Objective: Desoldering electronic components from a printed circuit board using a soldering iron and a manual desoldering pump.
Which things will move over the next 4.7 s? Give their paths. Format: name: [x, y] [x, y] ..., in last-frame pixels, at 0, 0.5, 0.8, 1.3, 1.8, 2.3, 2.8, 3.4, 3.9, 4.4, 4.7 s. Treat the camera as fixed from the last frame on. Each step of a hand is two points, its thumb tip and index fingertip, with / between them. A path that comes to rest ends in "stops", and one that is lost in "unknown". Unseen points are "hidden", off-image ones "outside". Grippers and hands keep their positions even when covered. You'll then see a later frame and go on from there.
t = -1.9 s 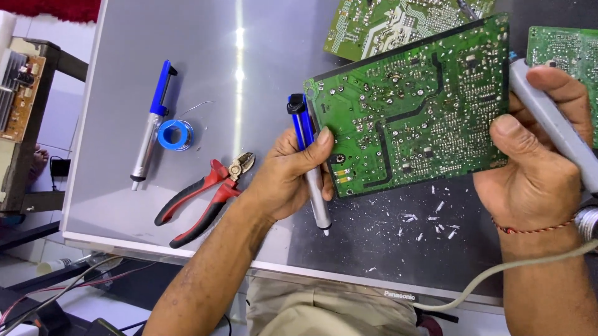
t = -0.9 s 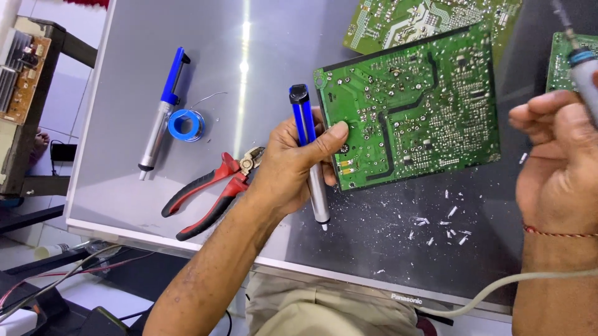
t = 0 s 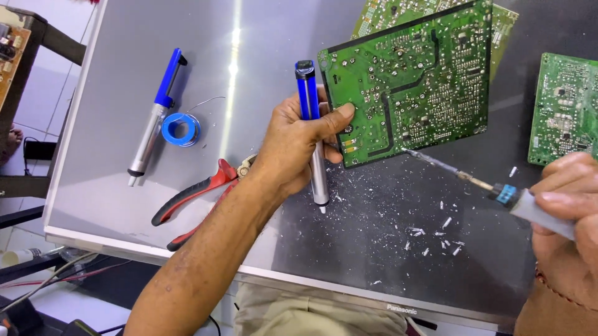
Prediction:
green circuit board with black border: [409, 87] [390, 105] [394, 114] [398, 113] [391, 102] [394, 103] [399, 103] stops
blue and silver desoldering pump: [314, 140] [315, 146] [316, 150] [317, 147] [319, 141] [323, 141] [327, 143] stops
gray soldering iron: [533, 207] [490, 191] [475, 191] [471, 196] [470, 194] [467, 194] [465, 196] [469, 201] [465, 205] [467, 202] [465, 199]
left hand: [350, 111]/[329, 100] [351, 123]/[336, 118] [350, 127]/[343, 111] [354, 130]/[337, 110] [351, 121]/[338, 104] [353, 121]/[339, 106] [357, 125]/[343, 107] [359, 132]/[348, 110] [357, 132]/[342, 109] stops
right hand: [556, 220]/[542, 204] [520, 198]/[507, 187] [502, 197]/[489, 186] [499, 204]/[489, 194] [490, 199]/[485, 188] [486, 196]/[480, 186] [479, 202]/[478, 194] [481, 198]/[479, 194] [481, 208]/[480, 204] [481, 206]/[483, 199] [476, 201]/[478, 195]

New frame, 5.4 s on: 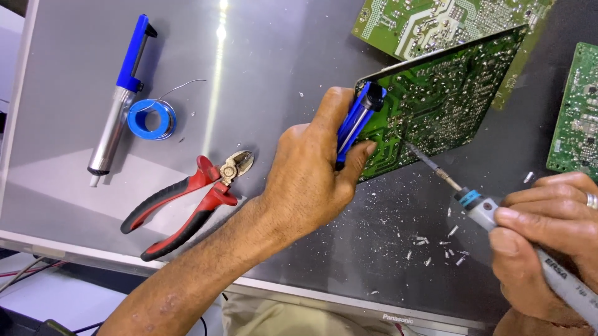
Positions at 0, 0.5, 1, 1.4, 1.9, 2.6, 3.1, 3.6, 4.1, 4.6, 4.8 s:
green circuit board with black border: [432, 105] [419, 102] [421, 105] [422, 106] [422, 105] [422, 106] [429, 113] [421, 108] [424, 111] stops
blue and silver desoldering pump: [340, 157] [330, 145] [333, 148] [334, 148] [334, 147] [335, 149] [337, 153] [329, 147] stops
gray soldering iron: [492, 220] [503, 218] [489, 213] [487, 211] [487, 211] [487, 213] [497, 213] [518, 220] [488, 212] stops
left hand: [369, 144]/[359, 111] [367, 131]/[347, 114] [370, 133]/[351, 111] [369, 135]/[351, 111] [369, 135]/[350, 111] [371, 135]/[350, 110] [373, 142]/[356, 116] [369, 136]/[352, 112] [372, 138]/[356, 112] stops
right hand: [503, 228]/[506, 218] [516, 223]/[510, 209] [504, 218]/[509, 210] [502, 219]/[505, 209] [502, 217]/[504, 210] [503, 219]/[506, 211] [515, 216]/[519, 207] [529, 227]/[523, 216] [502, 214]/[500, 206] stops

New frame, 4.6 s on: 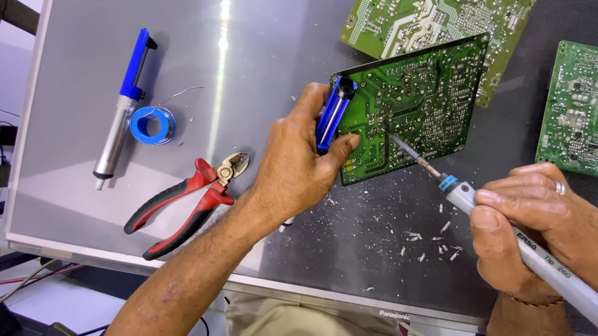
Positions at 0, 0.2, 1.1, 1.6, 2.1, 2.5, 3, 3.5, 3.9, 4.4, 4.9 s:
green circuit board with black border: [406, 109] [407, 109] [411, 142] [409, 131] [400, 132] stops
blue and silver desoldering pump: [321, 147] [322, 147] [320, 157] [316, 154] [310, 145] [310, 96] [315, 69] [320, 72] [321, 59] [322, 74] [327, 78]
gray soldering iron: [471, 203] [472, 203] [496, 213] [506, 211] [488, 196] [509, 183] [516, 160] [524, 135] [547, 144] [509, 137] [494, 138]
left hand: [358, 137]/[343, 112] [358, 138]/[343, 112] [363, 152]/[347, 137] [357, 145]/[349, 118] [358, 141]/[326, 93] [309, 17]/[334, 28] [312, 12]/[329, 23] [333, 16]/[343, 40] [340, 26]/[341, 23] [345, 54]/[311, 8] [355, 66]/[327, 18]
right hand: [486, 206]/[483, 200] [486, 205]/[486, 199] [516, 216]/[517, 212] [529, 222]/[526, 205] [511, 196]/[515, 192] [538, 188]/[530, 176] outside [538, 163]/[529, 118] [587, 131]/[548, 126] [542, 119]/[521, 123] [522, 122]/[499, 123]

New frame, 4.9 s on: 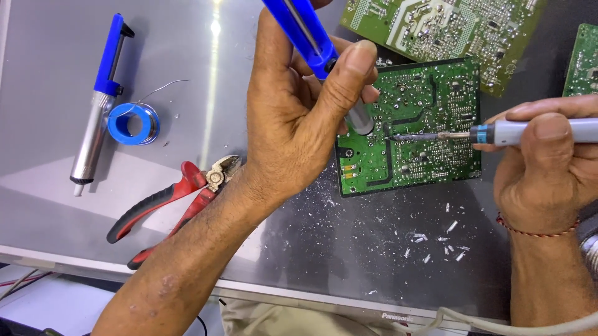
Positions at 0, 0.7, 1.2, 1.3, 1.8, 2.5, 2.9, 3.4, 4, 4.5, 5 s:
blue and silver desoldering pump: [329, 71] [330, 70] [331, 69] [330, 69] [328, 69] [222, 72] [252, 72] [308, 51] [336, 73] [342, 78] [345, 80]
gray soldering iron: [512, 133] [508, 135] [508, 135] [507, 136] [506, 138] [506, 136] [504, 135] [502, 141] [499, 146] [497, 149] [499, 144]
left hand: [362, 56]/outside [364, 56]/[330, 1] [362, 58]/[333, 9] [360, 58]/[333, 7] [358, 57]/[332, 2] [68, 22]/[236, 64] [218, 15]/[232, 11] [328, 22]/outside [364, 58]/[333, 23] [375, 70]/[345, 34] [376, 72]/[345, 43]
right hand: [547, 117]/[518, 116] [544, 125]/[522, 119] [543, 126]/[523, 122] [541, 127]/[521, 121] [540, 130]/[519, 123] [538, 128]/[519, 115] [538, 123]/[512, 116] [537, 135]/[513, 121] [534, 144]/[514, 131] [525, 147]/[507, 135] [533, 140]/[512, 127]

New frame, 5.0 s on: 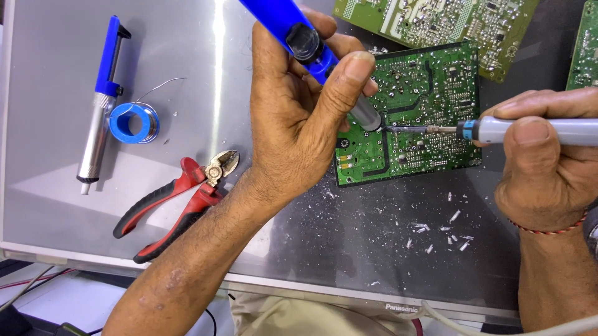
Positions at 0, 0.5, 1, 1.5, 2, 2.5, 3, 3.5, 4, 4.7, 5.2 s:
blue and silver desoldering pump: [328, 71] [322, 74] [284, 52] [289, 53] [251, 41] [207, 85] [269, 71] [313, 66] [324, 72] [324, 79] [259, 41]
gray soldering iron: [497, 131] [513, 124] [497, 139] [495, 141] [492, 142] [494, 143] [494, 144] [498, 141] [501, 135] [542, 120] [517, 136]
left hand: [358, 61]/[327, 34] [348, 61]/[328, 46] [298, 30]/[271, 4] [307, 37]/[284, 12] [249, 1]/outside [61, 33]/[235, 82] [267, 24]/[263, 19] [337, 45]/outside [350, 60]/[321, 11] [342, 66]/[327, 47] [256, 19]/outside
right hand: [530, 124]/[511, 113] [553, 118]/[527, 111] [530, 138]/[513, 125] [521, 139]/[508, 125] [515, 140]/[504, 127] [522, 141]/[506, 131] [523, 141]/[509, 132] [530, 137]/[512, 127] [536, 126]/[517, 120] [578, 118]/[549, 104] [555, 129]/[531, 123]

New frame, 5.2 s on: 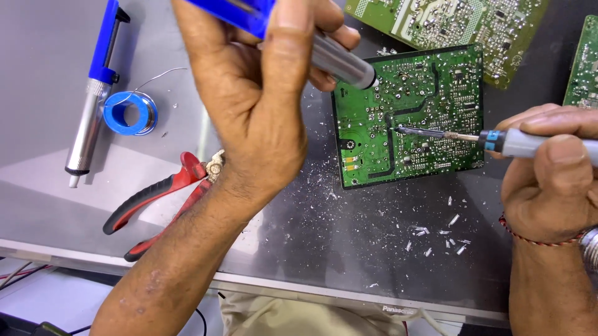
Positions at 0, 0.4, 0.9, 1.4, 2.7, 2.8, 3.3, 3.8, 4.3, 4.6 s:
blue and silver desoldering pump: [285, 34] [315, 45] [337, 61] [315, 53] [319, 56] [314, 54] [311, 51] [309, 53] [305, 53] [268, 31]
gray soldering iron: [523, 145] [537, 150] [527, 137] [497, 151] [491, 149] [489, 149] [500, 142] [479, 148] [484, 146] [485, 146]
left hand: [285, 9]/outside [336, 26]/outside [360, 42]/[337, 14] [336, 25]/outside [343, 32]/[316, 1] [340, 30]/[313, 2] [336, 25]/[308, 2] [331, 25]/[306, 4] [326, 21]/[302, 5] [276, 1]/[270, 2]
right hand: [563, 139]/[536, 133] [569, 143]/[550, 151] [568, 124]/[542, 120] [534, 149]/[512, 135] [521, 145]/[502, 136] [520, 148]/[502, 135] [535, 144]/[517, 128] [507, 155]/[496, 135] [512, 153]/[500, 133] [513, 154]/[500, 133]

